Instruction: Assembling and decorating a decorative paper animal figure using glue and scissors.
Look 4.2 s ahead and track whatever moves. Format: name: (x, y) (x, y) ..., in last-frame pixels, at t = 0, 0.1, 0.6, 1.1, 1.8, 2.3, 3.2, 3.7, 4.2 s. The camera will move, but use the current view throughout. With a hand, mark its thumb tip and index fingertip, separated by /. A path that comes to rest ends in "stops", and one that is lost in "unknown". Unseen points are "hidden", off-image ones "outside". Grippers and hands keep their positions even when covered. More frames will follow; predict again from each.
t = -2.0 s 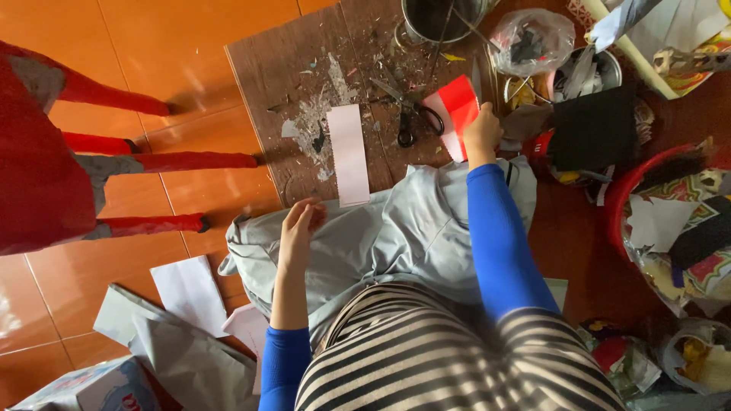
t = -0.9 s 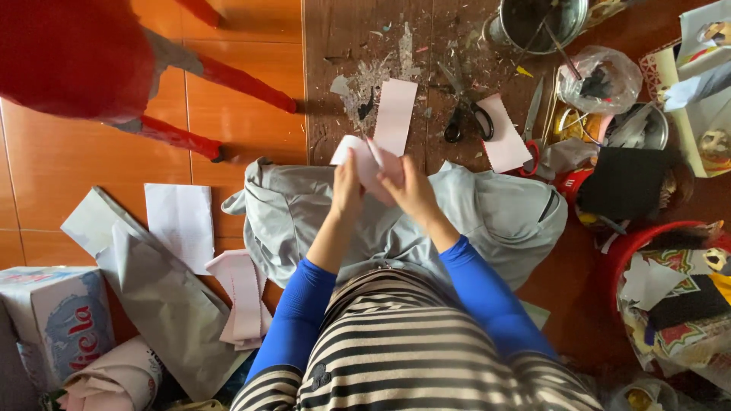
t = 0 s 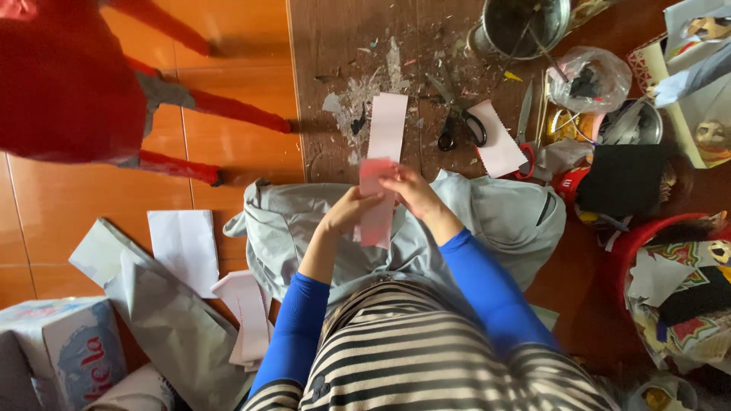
red paper strip with pale pink back: (377, 196) (382, 179) (367, 145) (353, 145) (361, 160) (358, 155) (354, 157) (353, 156) (353, 164)
thin wooden glue stick: (520, 41) (520, 41) (542, 33) (484, 88) (357, 162) (374, 196) (345, 157) (346, 154) (469, 65)
left hand: (380, 198)/(386, 196) (382, 196)/(386, 184) (361, 169)/(358, 167) (352, 167)/(352, 163) (364, 176)/(367, 172) (354, 169)/(364, 167) (352, 173)/(360, 165) (353, 173)/(361, 163) (345, 168)/(357, 163)
right hand: (380, 181)/(369, 173) (388, 158)/(385, 150) (512, 74)/(535, 46) (489, 132)/(481, 117) (392, 184)/(380, 168) (409, 222)/(403, 212) (376, 178)/(368, 166) (375, 174)/(368, 163) (476, 105)/(478, 88)

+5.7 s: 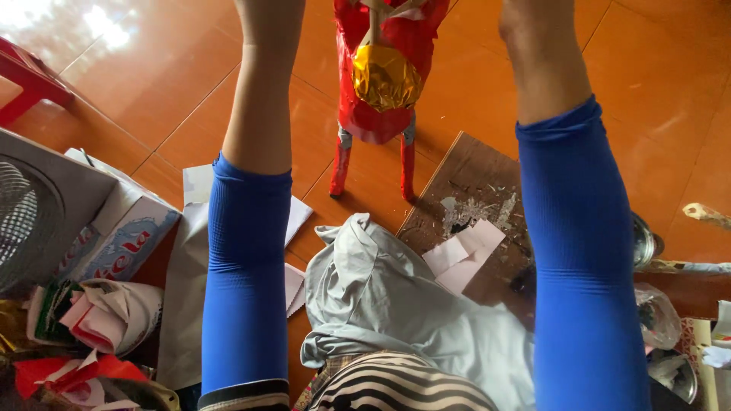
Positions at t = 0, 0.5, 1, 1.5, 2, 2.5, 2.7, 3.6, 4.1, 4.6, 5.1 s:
creased red paper strip with pale pink back: (447, 255) (447, 255) (447, 255) (447, 255) (448, 233) (570, 245) (556, 289) (553, 294) stops
thin wooden glue stick: hidden hidden hidden hidden hidden hidden hidden (606, 252) (520, 239) (471, 228) (451, 278)
long pale pink strip with serrated edge: (472, 253) (472, 253) (472, 253) (472, 253) (472, 253) (472, 253) (472, 253) (461, 234) (456, 233) stops

